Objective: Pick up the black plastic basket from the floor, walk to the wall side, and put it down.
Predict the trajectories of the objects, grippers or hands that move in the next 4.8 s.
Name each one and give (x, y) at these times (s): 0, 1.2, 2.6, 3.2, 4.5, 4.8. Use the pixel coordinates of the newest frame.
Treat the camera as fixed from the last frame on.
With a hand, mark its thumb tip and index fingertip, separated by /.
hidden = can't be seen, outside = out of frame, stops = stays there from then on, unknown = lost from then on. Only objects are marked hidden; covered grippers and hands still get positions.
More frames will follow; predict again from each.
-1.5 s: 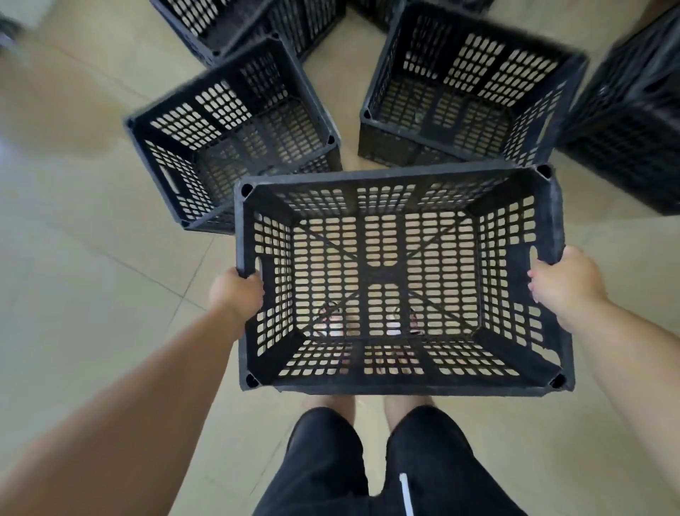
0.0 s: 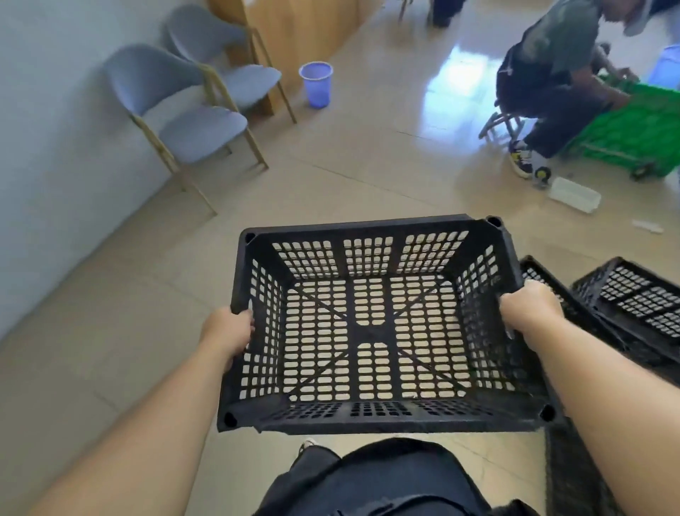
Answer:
black plastic basket: (377, 325) outside outside (15, 272) (19, 261) (19, 261)
left hand: (246, 312)/(253, 322) outside outside outside outside outside
right hand: (508, 298)/(513, 300) (68, 186)/(78, 192) outside (60, 234)/(66, 234) (12, 228)/(23, 225) outside

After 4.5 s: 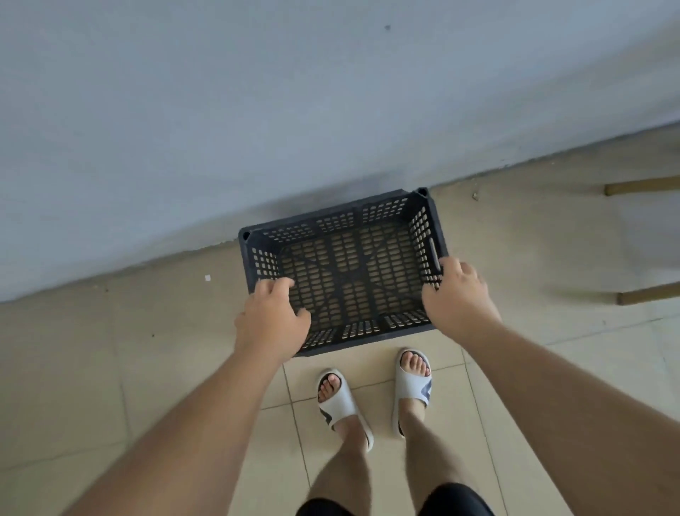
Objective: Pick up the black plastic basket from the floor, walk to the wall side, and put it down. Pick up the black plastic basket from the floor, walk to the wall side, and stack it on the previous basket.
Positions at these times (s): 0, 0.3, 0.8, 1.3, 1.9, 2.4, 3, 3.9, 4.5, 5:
left hand: (303, 303)/(290, 279) (360, 350)/(339, 290) unknown
right hand: (433, 284)/(442, 261) (507, 338)/(516, 297) unknown

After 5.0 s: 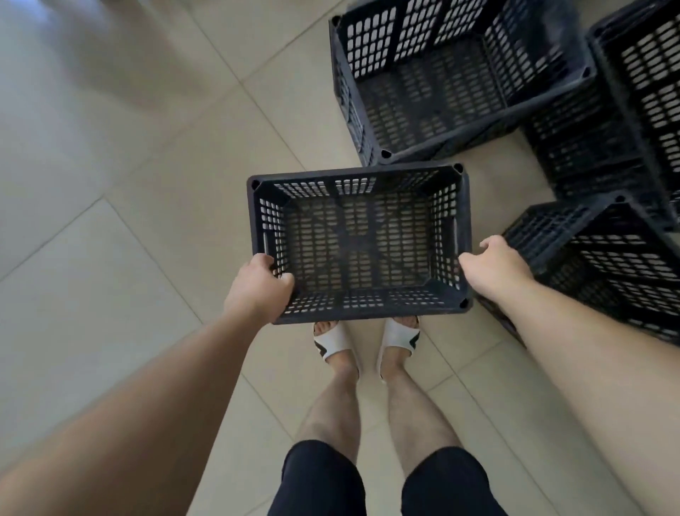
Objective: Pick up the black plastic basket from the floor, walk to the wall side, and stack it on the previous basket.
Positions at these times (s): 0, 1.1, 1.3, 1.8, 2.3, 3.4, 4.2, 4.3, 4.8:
black plastic basket: (359, 243) (361, 252) (365, 271) (351, 356) (244, 466) outside outside outside outside
left hand: (285, 272)/(269, 257) (247, 246)/(254, 257) (201, 262)/(211, 281) outside outside unknown
right hand: (467, 254)/(486, 245) (480, 228)/(480, 234) (526, 235)/(531, 249) outside (678, 169)/outside unknown

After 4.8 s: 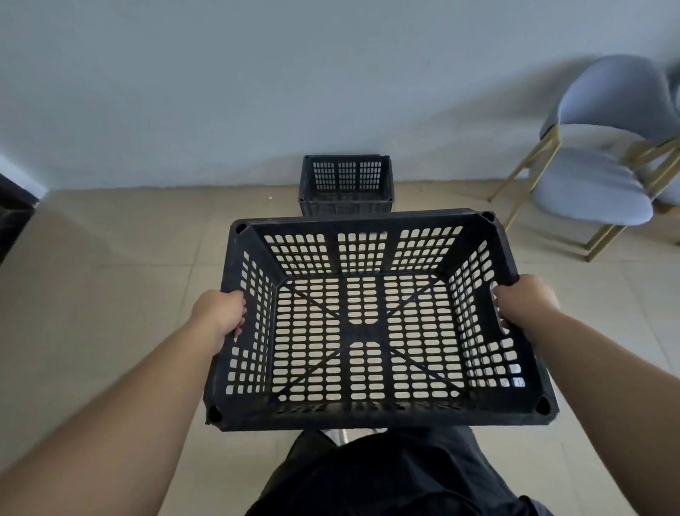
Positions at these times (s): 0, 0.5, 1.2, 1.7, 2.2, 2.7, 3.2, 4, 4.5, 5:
black plastic basket: (370, 322) (364, 194) (343, 119) (351, 115) (350, 133) (347, 139) stops
left hand: (237, 297)/(246, 308) (263, 170)/(271, 177) (269, 105)/(273, 113) (288, 105)/(290, 111) (298, 128)/(300, 132) (297, 133)/(297, 139) (296, 135)/(296, 142) (295, 137)/(296, 143) (295, 134)/(295, 143) (295, 131)/(293, 137)
right hand: (501, 291)/(502, 300) (462, 173)/(463, 183) (413, 100)/(415, 108) (410, 100)/(411, 108) (398, 122)/(401, 128) (392, 131)/(395, 137) (393, 133)/(394, 137) (392, 132)/(396, 138) (391, 129)/(397, 134) (389, 127)/(395, 132)

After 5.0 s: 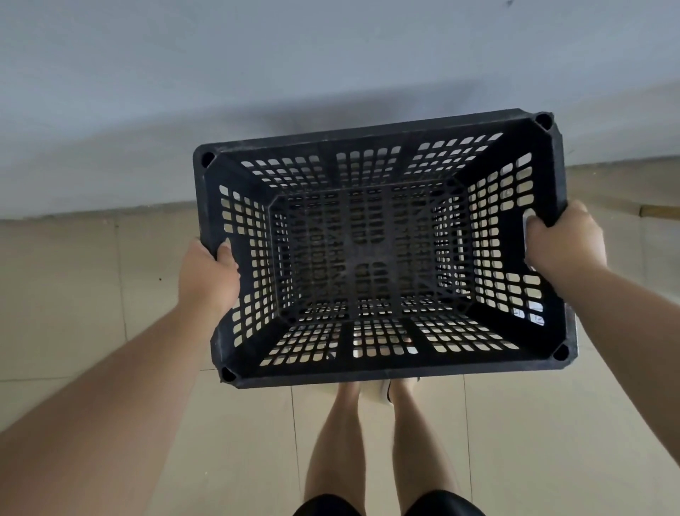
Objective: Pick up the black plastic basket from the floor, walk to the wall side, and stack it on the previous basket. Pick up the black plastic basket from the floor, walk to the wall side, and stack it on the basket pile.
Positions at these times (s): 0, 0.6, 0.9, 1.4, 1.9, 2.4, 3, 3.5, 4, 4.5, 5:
black plastic basket: (382, 251) (381, 274) stops
left hand: (224, 239)/(224, 251) (317, 322)/(294, 263) (469, 505)/(441, 386) unknown
right hand: (531, 217)/(546, 220) (568, 356)/(606, 293) outside unknown

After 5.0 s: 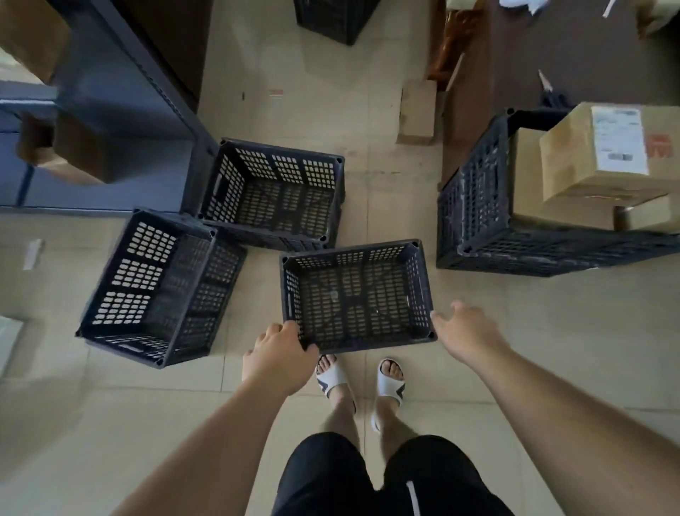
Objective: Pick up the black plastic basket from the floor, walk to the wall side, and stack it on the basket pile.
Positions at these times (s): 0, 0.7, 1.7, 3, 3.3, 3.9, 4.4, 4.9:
black plastic basket: (357, 297) (357, 295) (360, 310) (283, 377) outside outside outside outside
left hand: (312, 341)/(297, 327) (297, 296)/(286, 297) (268, 296)/(270, 306) outside outside outside unknown
right hand: (432, 307)/(450, 305) (411, 292)/(427, 292) (439, 277)/(438, 284) (298, 235)/(322, 233) (180, 462)/(219, 428) outside outside unknown

